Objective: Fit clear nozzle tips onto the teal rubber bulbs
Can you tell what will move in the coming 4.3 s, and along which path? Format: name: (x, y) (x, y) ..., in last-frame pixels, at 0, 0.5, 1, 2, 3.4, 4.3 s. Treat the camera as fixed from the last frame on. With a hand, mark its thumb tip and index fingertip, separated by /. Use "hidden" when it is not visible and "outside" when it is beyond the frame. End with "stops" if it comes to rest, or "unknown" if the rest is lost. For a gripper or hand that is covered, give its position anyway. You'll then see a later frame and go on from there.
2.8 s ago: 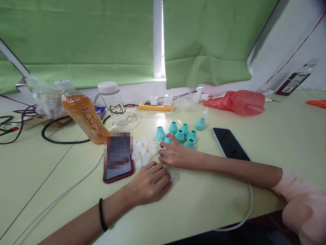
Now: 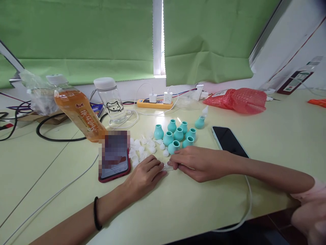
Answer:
teal rubber bulb: (174, 147) (174, 147) (174, 147) (170, 155) (168, 184) (173, 187)
clear nozzle tip: (168, 167) (168, 166) (173, 162) (188, 151) (181, 175) (186, 179)
left hand: (165, 173)/(166, 172) (165, 173)/(166, 173) (164, 171)/(166, 169) (175, 160)/(175, 152) (177, 183)/(175, 179) (182, 189)/(180, 178)

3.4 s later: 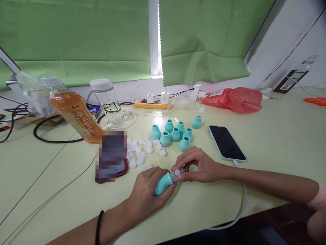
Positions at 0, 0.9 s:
clear nozzle tip: (176, 174) (182, 178)
left hand: (173, 183)/(171, 178) (177, 188)/(176, 177)
right hand: (179, 181)/(171, 174) (175, 169)/(172, 173)

